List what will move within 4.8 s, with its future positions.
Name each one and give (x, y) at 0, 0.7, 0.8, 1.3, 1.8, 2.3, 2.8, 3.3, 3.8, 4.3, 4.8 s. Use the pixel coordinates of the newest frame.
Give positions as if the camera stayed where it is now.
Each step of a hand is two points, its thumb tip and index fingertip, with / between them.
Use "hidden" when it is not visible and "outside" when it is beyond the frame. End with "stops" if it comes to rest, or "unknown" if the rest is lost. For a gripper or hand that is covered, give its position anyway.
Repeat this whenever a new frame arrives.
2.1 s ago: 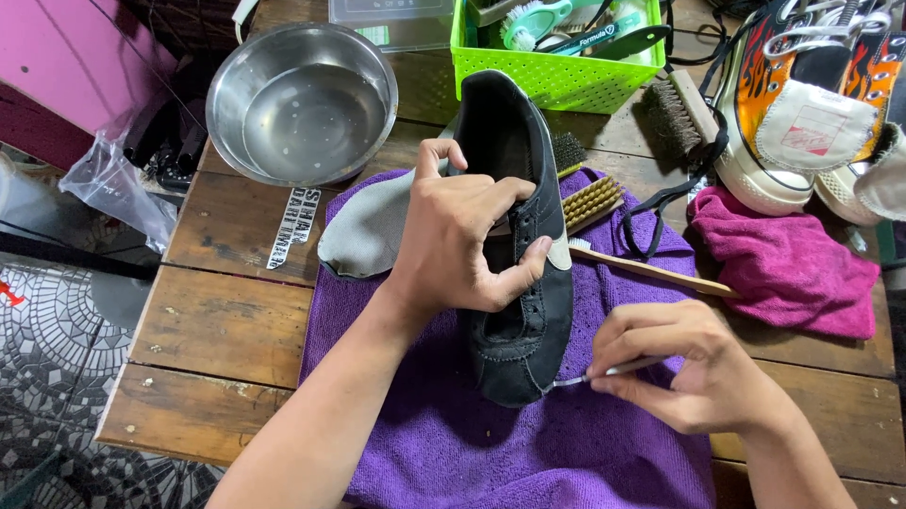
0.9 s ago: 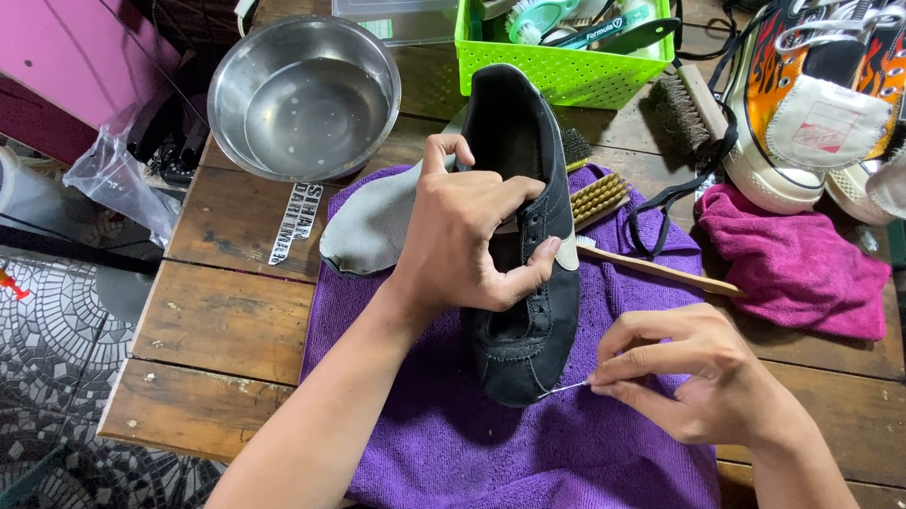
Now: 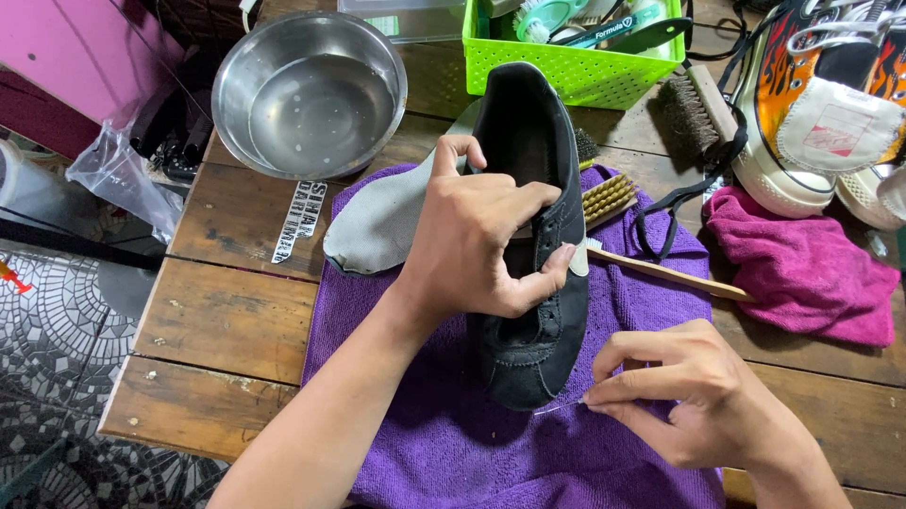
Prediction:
thin metal dental pick: (592, 400) (588, 397) (584, 391) (585, 395) (567, 409) (567, 393) (570, 372) (575, 378) (577, 386) (579, 394) (592, 410)
left hand: (569, 245)/(555, 209) (568, 246)/(554, 210) (571, 246)/(554, 213) (577, 247)/(558, 222) (577, 253)/(556, 228) (579, 248)/(558, 223) (572, 246)/(532, 244) stops
right hand: (588, 395)/(593, 408) (586, 390)/(584, 403) (586, 390)/(581, 400) (587, 391)/(584, 405) (573, 415)/(565, 413) (572, 388)/(569, 390) (582, 367)/(569, 373) (569, 368)/(565, 376) (568, 377)/(568, 386) (568, 388)/(575, 397) (564, 436)/(525, 381)

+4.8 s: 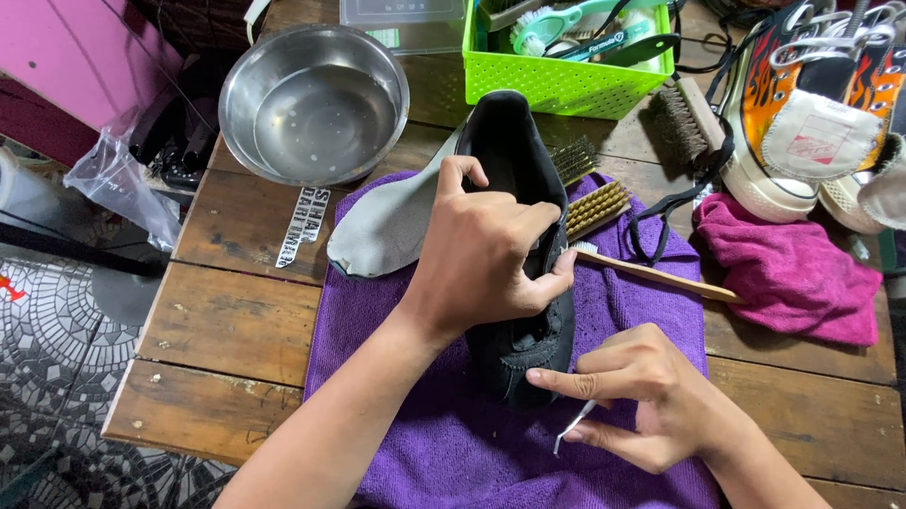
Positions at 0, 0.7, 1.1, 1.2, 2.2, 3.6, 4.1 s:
thin metal dental pick: (589, 407) (637, 338) (632, 303) (637, 306) (628, 312) stops
bamboo toothbrush: (654, 274) (654, 274) (654, 274) (653, 286) (658, 369) (606, 383) (593, 365)
right hand: (562, 433)/(524, 380) (631, 345)/(611, 319) (635, 274)/(640, 275) (620, 284)/(629, 270) (591, 372)/(573, 334) (584, 377)/(575, 391) (573, 366)/(555, 369)

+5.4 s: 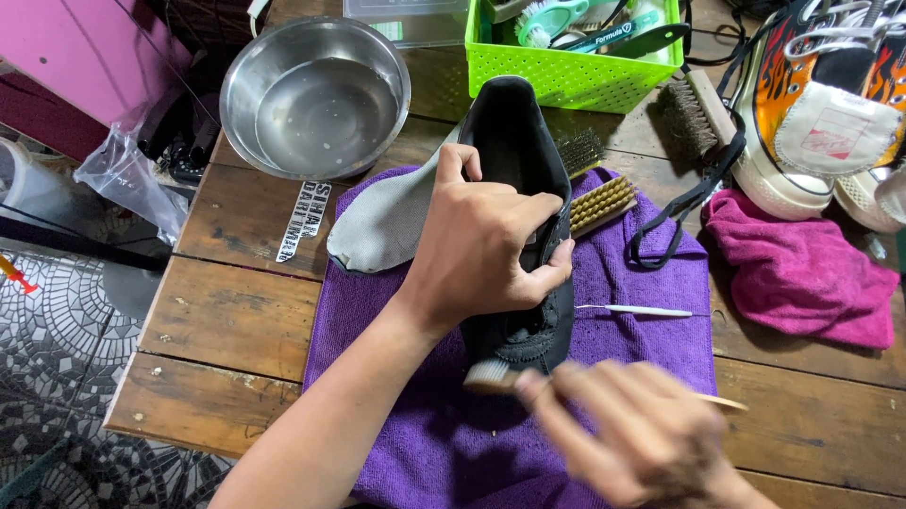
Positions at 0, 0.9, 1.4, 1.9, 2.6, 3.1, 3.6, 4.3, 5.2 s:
thin metal dental pick: (634, 310) (634, 310) (634, 310) (635, 310) (565, 359) (566, 357) (566, 360) (574, 351) (592, 349)
bamboo toothbrush: (606, 392) (601, 375) (616, 341) (662, 345) stops
right hand: (542, 384)/(538, 381) (566, 378)/(542, 376) (603, 347)/(586, 350) (616, 308)/(623, 298) (587, 359)/(576, 354) (584, 355)/(574, 359) (584, 353)/(574, 358) (585, 346)/(577, 353) (589, 344)/(599, 352)

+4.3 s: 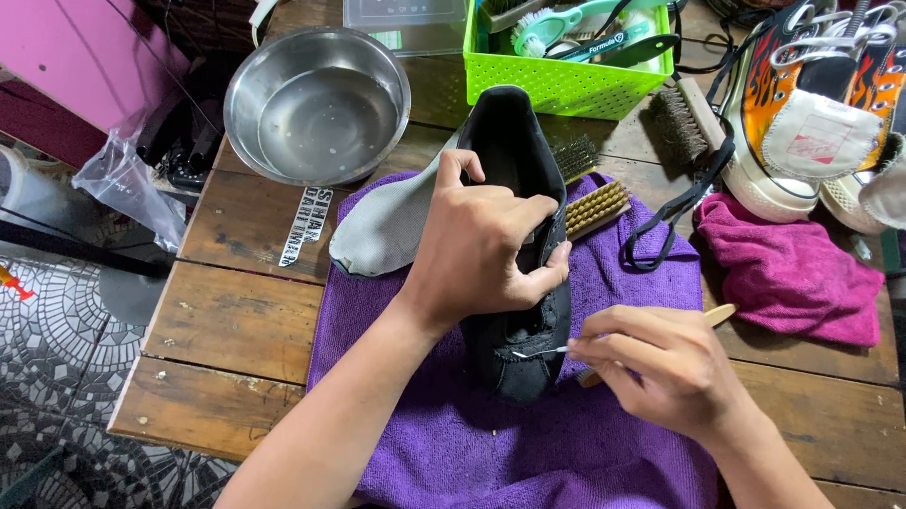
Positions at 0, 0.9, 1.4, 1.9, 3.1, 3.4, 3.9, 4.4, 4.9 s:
thin metal dental pick: (571, 349) (587, 347) (575, 353) (591, 346) (588, 342) (586, 340) (586, 337) (592, 337) (594, 331)
right hand: (582, 348)/(574, 354) (585, 346)/(595, 353) (576, 350)/(579, 358) (586, 344)/(595, 354) (584, 341)/(597, 351) (581, 339)/(593, 348) (581, 335)/(592, 343) (585, 333)/(600, 340) (587, 330)/(601, 335)

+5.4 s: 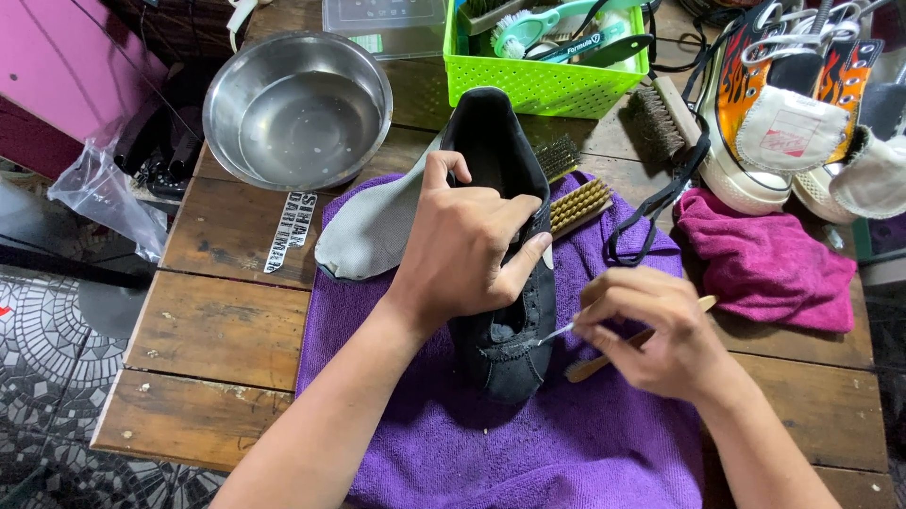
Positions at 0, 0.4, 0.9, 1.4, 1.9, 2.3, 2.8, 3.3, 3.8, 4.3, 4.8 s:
black sneaker: (500, 246) (500, 247) (500, 248) (499, 246) (518, 219) (459, 185) (490, 234) (504, 257) stops
thin metal dental pick: (579, 324) (579, 320) (580, 316) (572, 325) (665, 251) (663, 244) (683, 243) (587, 348) (585, 337) (579, 335) (584, 328)
left hand: (549, 237)/(519, 235) (549, 236)/(519, 233) (548, 236)/(519, 235) (548, 237)/(518, 235) (557, 313)/(558, 274) (530, 276)/(520, 254) (532, 222)/(513, 214) (544, 237)/(528, 228) (549, 238)/(527, 233) stops
right hand: (571, 327)/(583, 331) (570, 323)/(583, 326) (570, 320)/(582, 325) (563, 331)/(572, 342) (656, 249)/(668, 251) (653, 244)/(669, 247) (664, 239)/(673, 238) (584, 340)/(586, 343) (578, 334)/(587, 340) (576, 331)/(581, 337) (577, 329)/(583, 332)

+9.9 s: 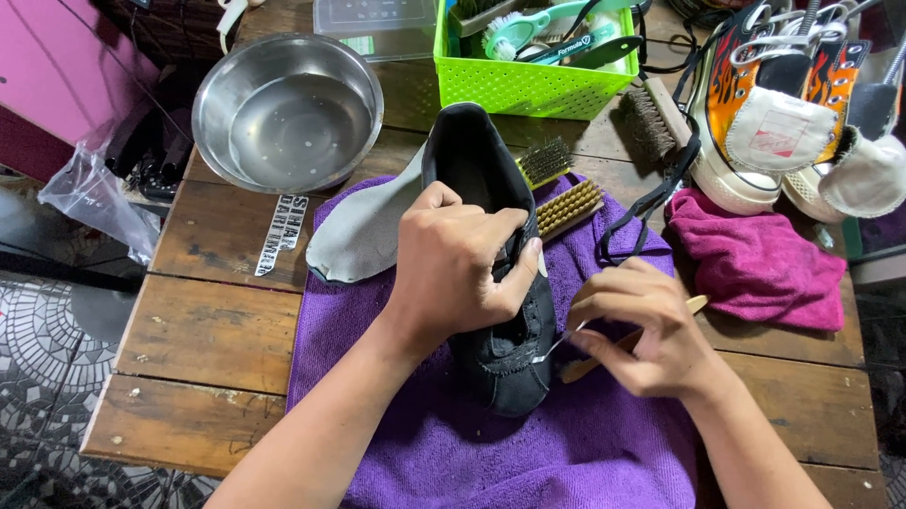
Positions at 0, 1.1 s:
left hand: (536, 236)/(511, 243) (541, 246)/(530, 220)
right hand: (567, 328)/(576, 331) (556, 343)/(558, 342)

